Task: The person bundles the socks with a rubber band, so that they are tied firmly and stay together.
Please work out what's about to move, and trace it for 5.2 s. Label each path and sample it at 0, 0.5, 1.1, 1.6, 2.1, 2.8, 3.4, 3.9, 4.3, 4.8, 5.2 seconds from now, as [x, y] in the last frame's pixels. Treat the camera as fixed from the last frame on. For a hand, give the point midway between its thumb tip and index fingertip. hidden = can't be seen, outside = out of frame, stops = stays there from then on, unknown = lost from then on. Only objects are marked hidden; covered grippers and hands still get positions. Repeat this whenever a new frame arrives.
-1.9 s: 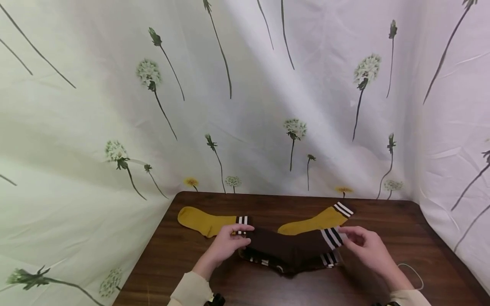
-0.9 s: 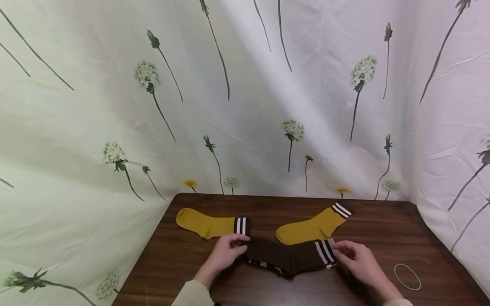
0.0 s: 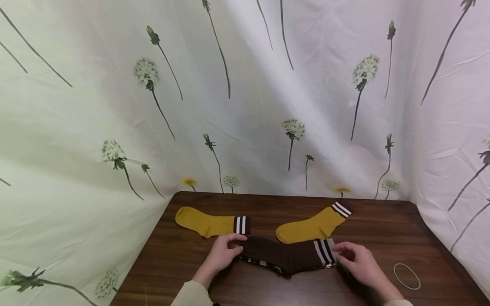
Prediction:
left hand: [236, 244] [235, 244] [235, 243] [238, 235] [258, 230] [271, 235] [272, 234] [274, 231] [276, 231] [277, 229] [272, 226]
right hand: [323, 252] [323, 252] [323, 251] [323, 251] [328, 236] [331, 218] [336, 213] [336, 213] [336, 216] [338, 215] [338, 210]

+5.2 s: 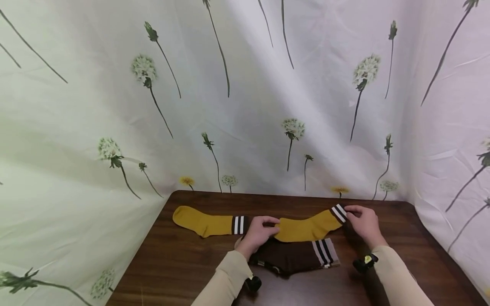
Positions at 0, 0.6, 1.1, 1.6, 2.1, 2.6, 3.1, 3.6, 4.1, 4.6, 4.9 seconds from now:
yellow sock with striped brown cuff: [312, 228] [309, 227] [302, 224] [296, 226] [292, 230] [289, 236] [286, 242] [285, 251] [284, 255] stops
left hand: [270, 226] [266, 223] [255, 217] [246, 221] [238, 222] [234, 226] [231, 228] stops
right hand: [336, 211] [335, 207] [334, 203] [331, 205] [328, 213] [328, 224] [329, 233] [327, 240] [323, 250] stops

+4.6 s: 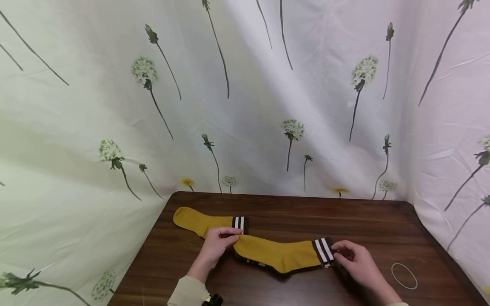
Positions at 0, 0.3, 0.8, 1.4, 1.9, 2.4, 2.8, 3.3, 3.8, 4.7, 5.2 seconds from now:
yellow sock with striped brown cuff: [283, 255] [283, 254] [283, 255] [281, 256] [269, 259] stops
left hand: [231, 233] [231, 232] [231, 236] [229, 236] [223, 234] [208, 228] [192, 227] [177, 225] [175, 224] stops
right hand: [323, 251] [324, 253] [324, 254] [324, 254] [323, 249] [304, 237] [279, 231] [256, 228] [244, 227] [233, 230] [231, 228]

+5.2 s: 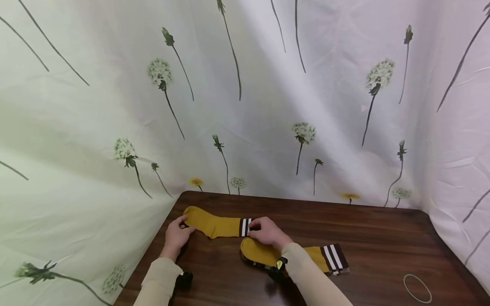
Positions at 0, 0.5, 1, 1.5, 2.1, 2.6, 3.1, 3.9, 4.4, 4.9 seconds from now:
yellow sock with striped brown cuff: [217, 226] [221, 225] [233, 220] [250, 222] [266, 225] [278, 232] [283, 236] [293, 239] [301, 246] [297, 251]
left hand: [181, 220] [179, 217] [189, 210] [203, 213] [220, 214] [228, 219] [231, 223] [240, 227] [245, 235] [240, 237]
right hand: [239, 229] [246, 223] [263, 214] [281, 215] [301, 220] [314, 227] [318, 233] [332, 234] [341, 237] [336, 243]

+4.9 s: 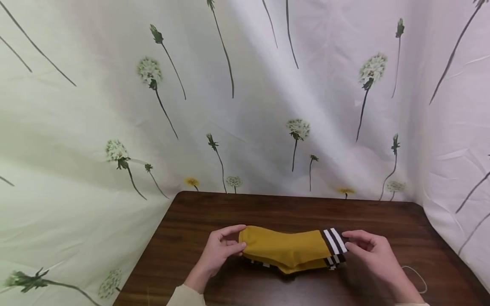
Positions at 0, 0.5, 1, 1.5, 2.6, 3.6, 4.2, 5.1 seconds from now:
yellow sock with striped brown cuff: [293, 248] [292, 252] [290, 254] [288, 254] [287, 254] stops
left hand: [237, 236] [240, 238] [241, 242] [241, 243] [239, 243] [235, 227] [283, 236] [294, 244]
right hand: [332, 239] [329, 242] [326, 249] [327, 251] [325, 256] [319, 250] [316, 248] [349, 248]

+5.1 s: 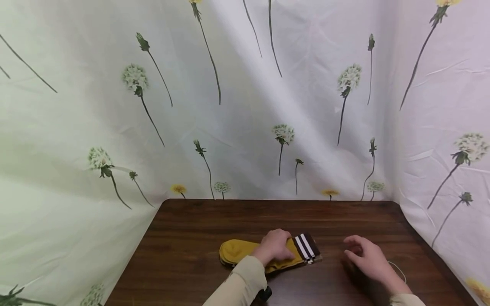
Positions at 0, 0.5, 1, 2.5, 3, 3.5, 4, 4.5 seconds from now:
light green rubber band: [396, 273] [396, 273] [396, 273] [389, 274] [381, 267] [356, 253] [336, 248] [329, 247]
right hand: [334, 247] [361, 254] [370, 260] [373, 262] [369, 254] [340, 239] [322, 237] [315, 234]

